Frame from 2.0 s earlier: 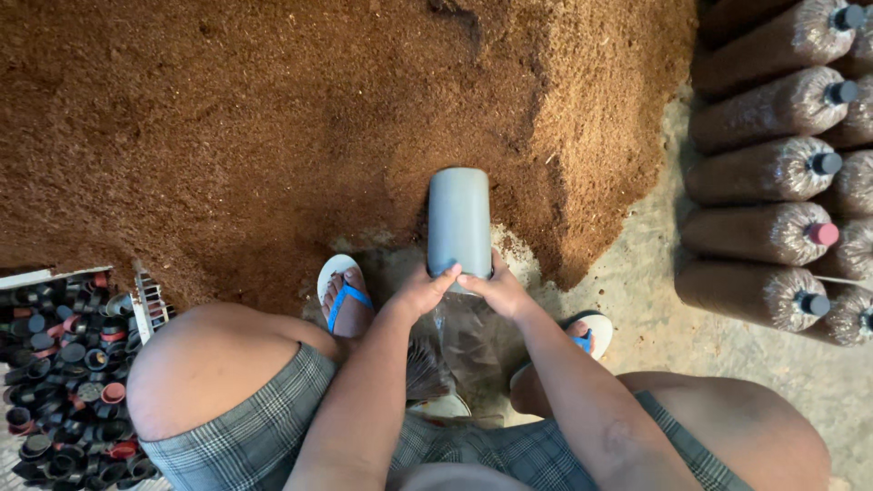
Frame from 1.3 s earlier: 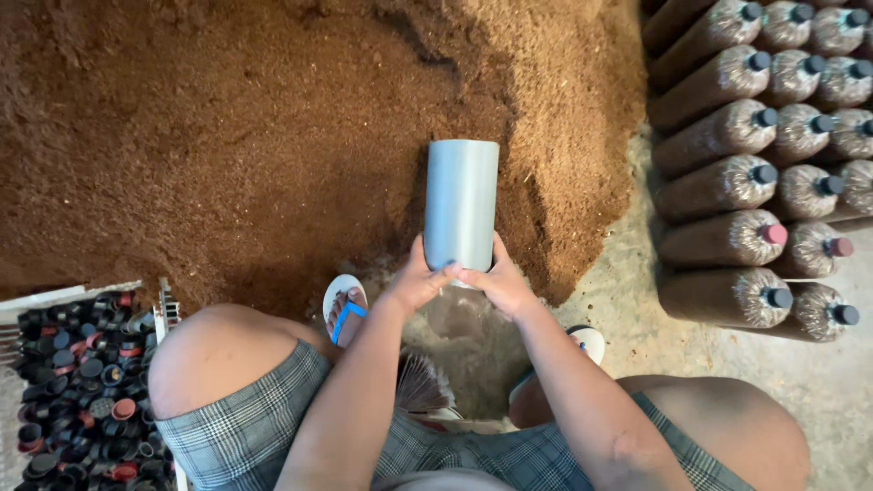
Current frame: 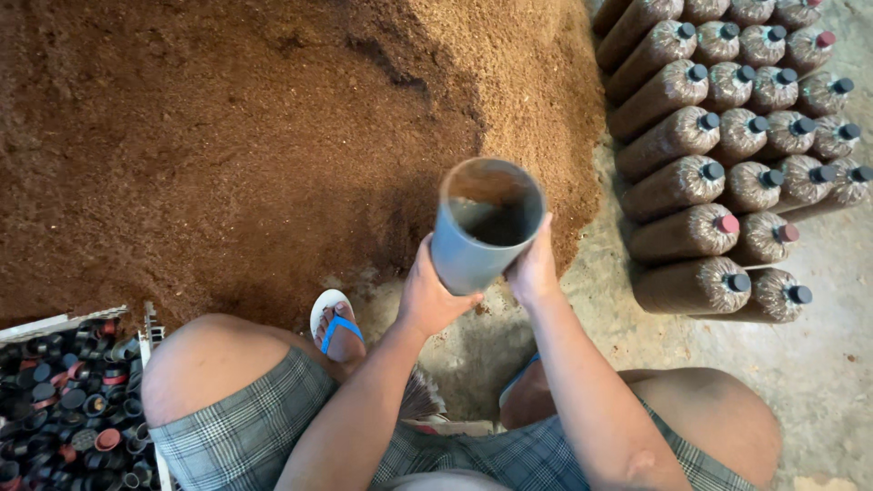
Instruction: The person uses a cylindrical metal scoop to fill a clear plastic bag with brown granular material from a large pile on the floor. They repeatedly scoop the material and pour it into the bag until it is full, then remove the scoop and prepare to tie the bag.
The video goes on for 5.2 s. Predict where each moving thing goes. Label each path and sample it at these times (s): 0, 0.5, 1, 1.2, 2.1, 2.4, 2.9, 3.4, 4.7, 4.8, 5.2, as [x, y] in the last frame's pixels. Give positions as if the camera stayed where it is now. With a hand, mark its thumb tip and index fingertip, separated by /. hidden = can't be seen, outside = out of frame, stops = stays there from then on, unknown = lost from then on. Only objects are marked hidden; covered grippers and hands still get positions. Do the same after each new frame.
gray cylindrical scoop: [484, 228] [479, 221] [425, 311] [419, 306] [403, 253] [411, 237] [459, 218] [481, 230] [447, 282] [450, 296] [476, 293]
clear plastic bag: hidden hidden [450, 386] [445, 385] [436, 351] [435, 339] hidden hidden [454, 359] [452, 372] [462, 371]
left hand: [483, 298]/[432, 233] [488, 301]/[436, 244] [449, 346]/[415, 377] [443, 341]/[413, 363] [416, 281]/[402, 305] [422, 271]/[405, 281] [457, 300]/[407, 229] [475, 310]/[428, 241] [464, 315]/[430, 324] [463, 330]/[430, 342] [487, 329]/[451, 339]
right hand: [547, 207]/[504, 184] [515, 230]/[490, 229] [440, 346]/[444, 366] [431, 352]/[440, 351] [413, 296]/[437, 282] [418, 285]/[435, 259] [499, 231]/[468, 215] [527, 231]/[497, 215] [453, 300]/[464, 322] [459, 315]/[468, 330] [475, 320]/[480, 342]

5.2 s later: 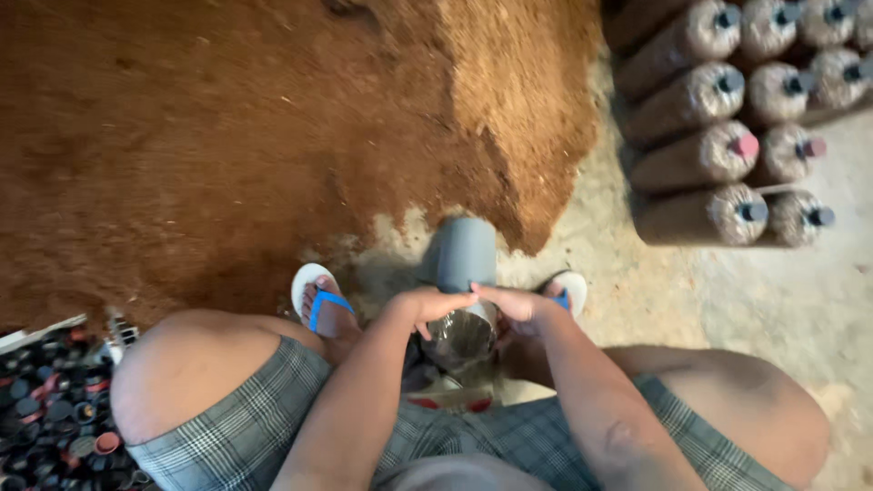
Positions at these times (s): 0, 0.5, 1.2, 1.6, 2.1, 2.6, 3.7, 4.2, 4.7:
gray cylindrical scoop: [465, 254] [489, 229] [437, 184] [420, 182] [429, 174] [448, 188] [455, 187] [438, 174] [437, 252]
clear plastic bag: [458, 337] [479, 322] [458, 282] [440, 289] [434, 293] hidden hidden hidden [450, 336]
left hand: [479, 295]/[444, 303] [510, 266]/[473, 271] [469, 227]/[446, 230] [453, 231]/[434, 225] [455, 260]/[385, 198] [463, 270]/[391, 201] [461, 264]/[394, 198] [463, 263]/[397, 207] [446, 270]/[419, 295]
right hand: [467, 284]/[475, 302] [483, 243]/[508, 250] [433, 210]/[469, 191] [421, 214]/[454, 191] [482, 178]/[446, 171] [518, 154]/[470, 140] [542, 155]/[476, 141] [470, 187]/[450, 182] [443, 290]/[451, 319]

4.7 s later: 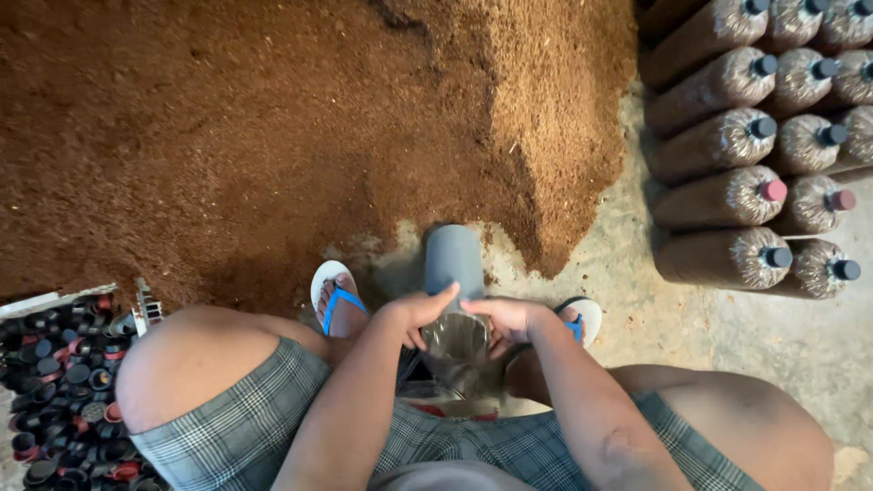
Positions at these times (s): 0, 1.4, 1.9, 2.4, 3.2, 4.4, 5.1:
gray cylindrical scoop: [454, 263] [440, 202] [442, 183] [479, 202] [474, 197] [400, 256] [383, 228]
clear plastic bag: [458, 346] [455, 320] [444, 281] hidden hidden [430, 341] [435, 331]
left hand: [463, 281]/[431, 303] [464, 256]/[443, 249] [465, 257]/[423, 211] [471, 286]/[413, 204] [470, 282]/[413, 207] [421, 289]/[392, 320] [404, 272]/[373, 276]
right hand: [457, 300]/[461, 330] [443, 245]/[456, 233] [466, 202]/[461, 191] [542, 187]/[504, 168] [580, 195]/[522, 145] [415, 285]/[436, 280] [398, 258]/[428, 246]

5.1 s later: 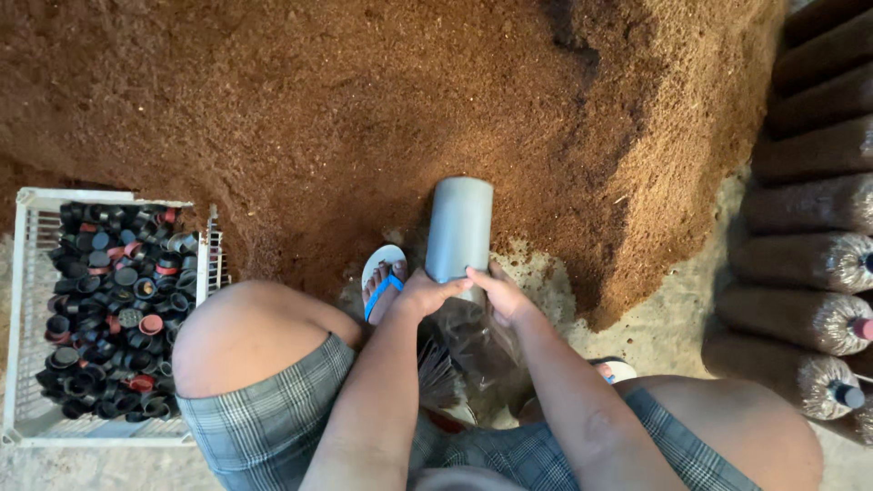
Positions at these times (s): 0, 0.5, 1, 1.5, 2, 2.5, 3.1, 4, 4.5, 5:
gray cylindrical scoop: [460, 230] [496, 209] [565, 228] [567, 244] [570, 246] [569, 243] [501, 275] [494, 236] [493, 229] [520, 210]
clear plastic bag: [479, 348] [488, 336] hidden hidden hidden hidden [492, 377] [492, 352] [487, 343] [497, 328]
left hand: [474, 284]/[433, 273] [507, 279]/[465, 245] [547, 319]/[496, 229] [542, 326]/[498, 237] [542, 328]/[501, 238] [544, 329]/[504, 241] [513, 313]/[474, 320] [500, 271]/[464, 277] [500, 265]/[471, 266] [523, 261]/[484, 230]
right hand: [466, 266]/[491, 260] [495, 256]/[511, 225] [610, 234]/[576, 224] [662, 246]/[617, 203] [712, 248]/[649, 201] [623, 249]/[580, 224] [502, 319]/[500, 326] [492, 275]/[518, 264] [485, 267]/[509, 254] [512, 269]/[548, 228]

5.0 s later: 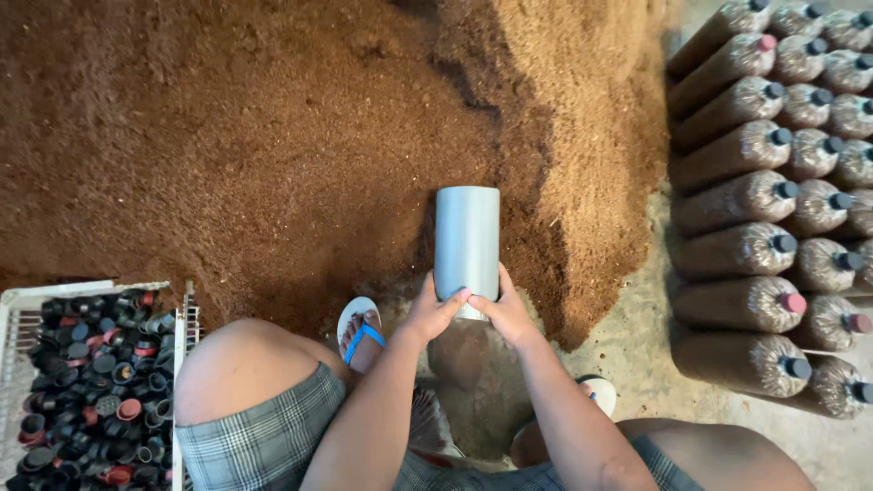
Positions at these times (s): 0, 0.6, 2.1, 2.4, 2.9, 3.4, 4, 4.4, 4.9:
gray cylindrical scoop: [467, 245] [511, 263] [464, 289] [436, 324] [429, 280] [431, 274] [464, 250] [506, 260] [501, 272]
clear plastic bag: [464, 356] hidden [476, 398] [464, 415] [461, 392] [459, 386] [470, 374] hidden hidden
left hand: [475, 288]/[441, 269] [501, 347]/[455, 261] [489, 339]/[452, 334] [461, 361]/[426, 378] [445, 314]/[413, 326] [455, 320]/[412, 316] [482, 314]/[430, 269] [504, 342]/[446, 266] [500, 345]/[446, 270]
right hand: [465, 297]/[495, 258] [553, 264]/[521, 251] [479, 320]/[499, 318] [448, 346]/[473, 349] [437, 305]/[459, 306] [426, 300]/[453, 295] [475, 269]/[483, 253] [550, 255]/[526, 256] [589, 261]/[532, 234]

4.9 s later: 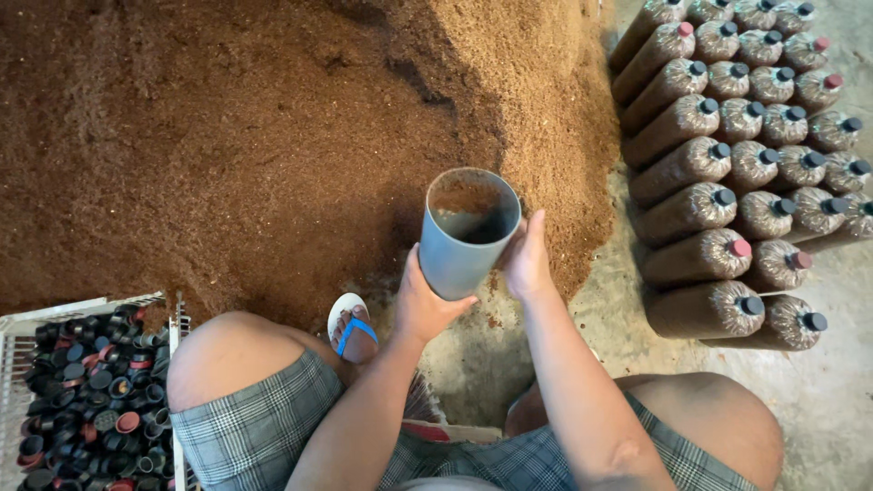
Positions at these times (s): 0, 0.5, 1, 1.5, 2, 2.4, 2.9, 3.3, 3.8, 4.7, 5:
gray cylindrical scoop: [465, 235] [472, 235] [454, 274] [447, 282] [440, 257] [439, 256] [440, 258] [438, 245] [455, 219] [472, 225] [468, 222]
clear plastic bag: hidden hidden [469, 380] [464, 377] [458, 361] [457, 358] [458, 360] [456, 354] [445, 333] hidden hidden
left hand: [473, 303]/[417, 242] [477, 310]/[421, 245] [478, 317]/[449, 314] [469, 309]/[437, 327] [459, 282]/[428, 293] [458, 284]/[428, 294] [462, 300]/[422, 291] [458, 295]/[424, 278] [466, 290]/[413, 235] [473, 298]/[421, 235] [479, 300]/[425, 241]
right hand: [539, 211]/[488, 197] [508, 232]/[482, 228] [459, 300]/[475, 309] [445, 288]/[467, 319] [454, 282]/[470, 293] [449, 277]/[461, 283] [443, 289]/[464, 287] [440, 281]/[452, 275] [492, 221]/[467, 227] [547, 217]/[502, 204] [530, 229]/[484, 235]

